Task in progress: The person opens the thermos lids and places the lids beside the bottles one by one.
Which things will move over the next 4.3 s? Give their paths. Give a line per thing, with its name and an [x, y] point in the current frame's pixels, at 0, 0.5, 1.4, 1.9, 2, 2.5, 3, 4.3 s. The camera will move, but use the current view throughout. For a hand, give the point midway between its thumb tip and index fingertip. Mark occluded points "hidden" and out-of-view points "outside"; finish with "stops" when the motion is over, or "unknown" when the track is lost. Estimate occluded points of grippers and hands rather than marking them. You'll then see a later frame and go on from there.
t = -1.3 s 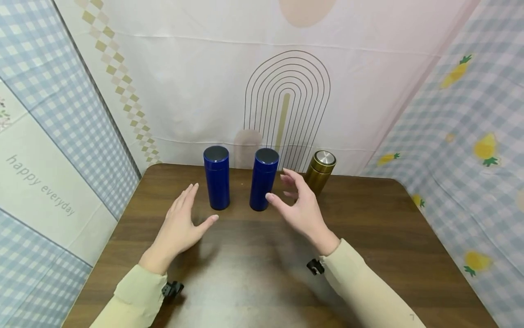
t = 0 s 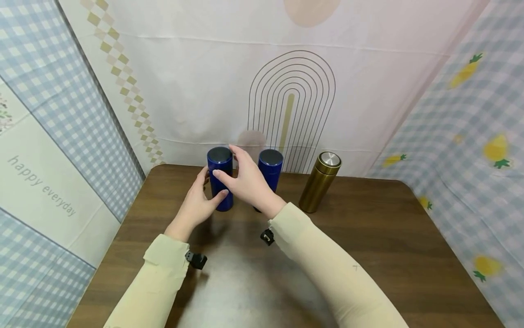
blue thermos bottle: [221, 188] [223, 195] [230, 211] [213, 225] [212, 225] [215, 232] [215, 232] [215, 227]
blue thermos lid with black top: [219, 159] [223, 168] [249, 200] [254, 215] [256, 216] [259, 221] stops
left hand: [220, 177] [222, 184] [235, 213] [237, 219] [238, 219] [241, 227] stops
right hand: [225, 158] [225, 164] [245, 202] [258, 210] [257, 210] [258, 219] [257, 221] [263, 220]

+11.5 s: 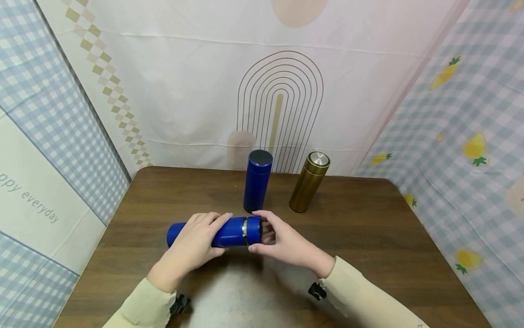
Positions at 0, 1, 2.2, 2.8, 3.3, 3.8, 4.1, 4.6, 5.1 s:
blue thermos bottle: hidden [205, 234] [206, 194] [205, 186] stops
blue thermos lid with black top: [255, 231] [257, 231] [248, 227] [234, 230] [231, 229] [224, 231] stops
right hand: [253, 228] [253, 229] [247, 224] [234, 227] [231, 230] [225, 232] [225, 231] [225, 231] [244, 220]

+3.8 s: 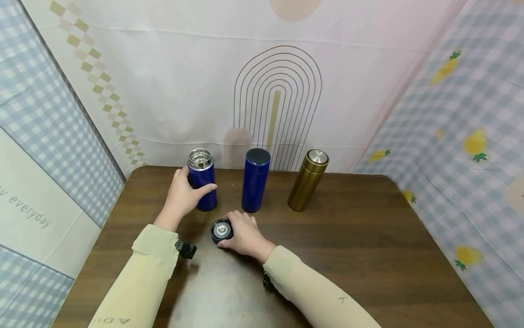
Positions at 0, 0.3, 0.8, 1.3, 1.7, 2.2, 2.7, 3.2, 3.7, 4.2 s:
blue thermos lid with black top: [258, 159] [258, 159] [258, 159] [258, 159] [258, 159] [258, 159] [258, 159] [257, 160] [257, 167] [263, 171]
left hand: [207, 174] [207, 174] [207, 175] [200, 181] [201, 196] [224, 200] [245, 184] [252, 179] [253, 183] [255, 187]
right hand: [223, 232] [223, 232] [222, 232] [242, 220] [265, 206] [274, 191] [273, 172] [262, 159] [261, 167] [266, 173]

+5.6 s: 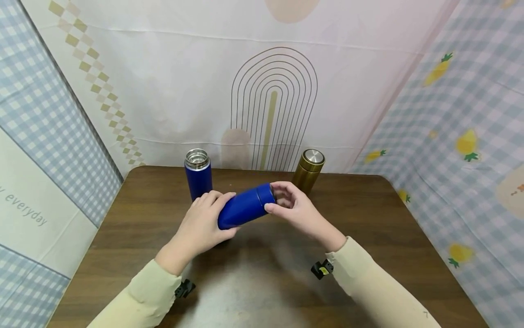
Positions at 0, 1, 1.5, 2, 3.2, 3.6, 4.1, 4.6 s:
blue thermos bottle: [229, 214] [223, 216] [222, 218] [221, 219] [219, 220] stops
blue thermos lid with black top: [266, 197] [271, 210] [269, 211] [267, 213] [265, 215] stops
left hand: [239, 210] [238, 215] [238, 216] [236, 218] [234, 220] stops
right hand: [270, 196] [266, 207] [265, 210] [263, 211] [260, 214] [260, 215] [258, 218] [262, 212]

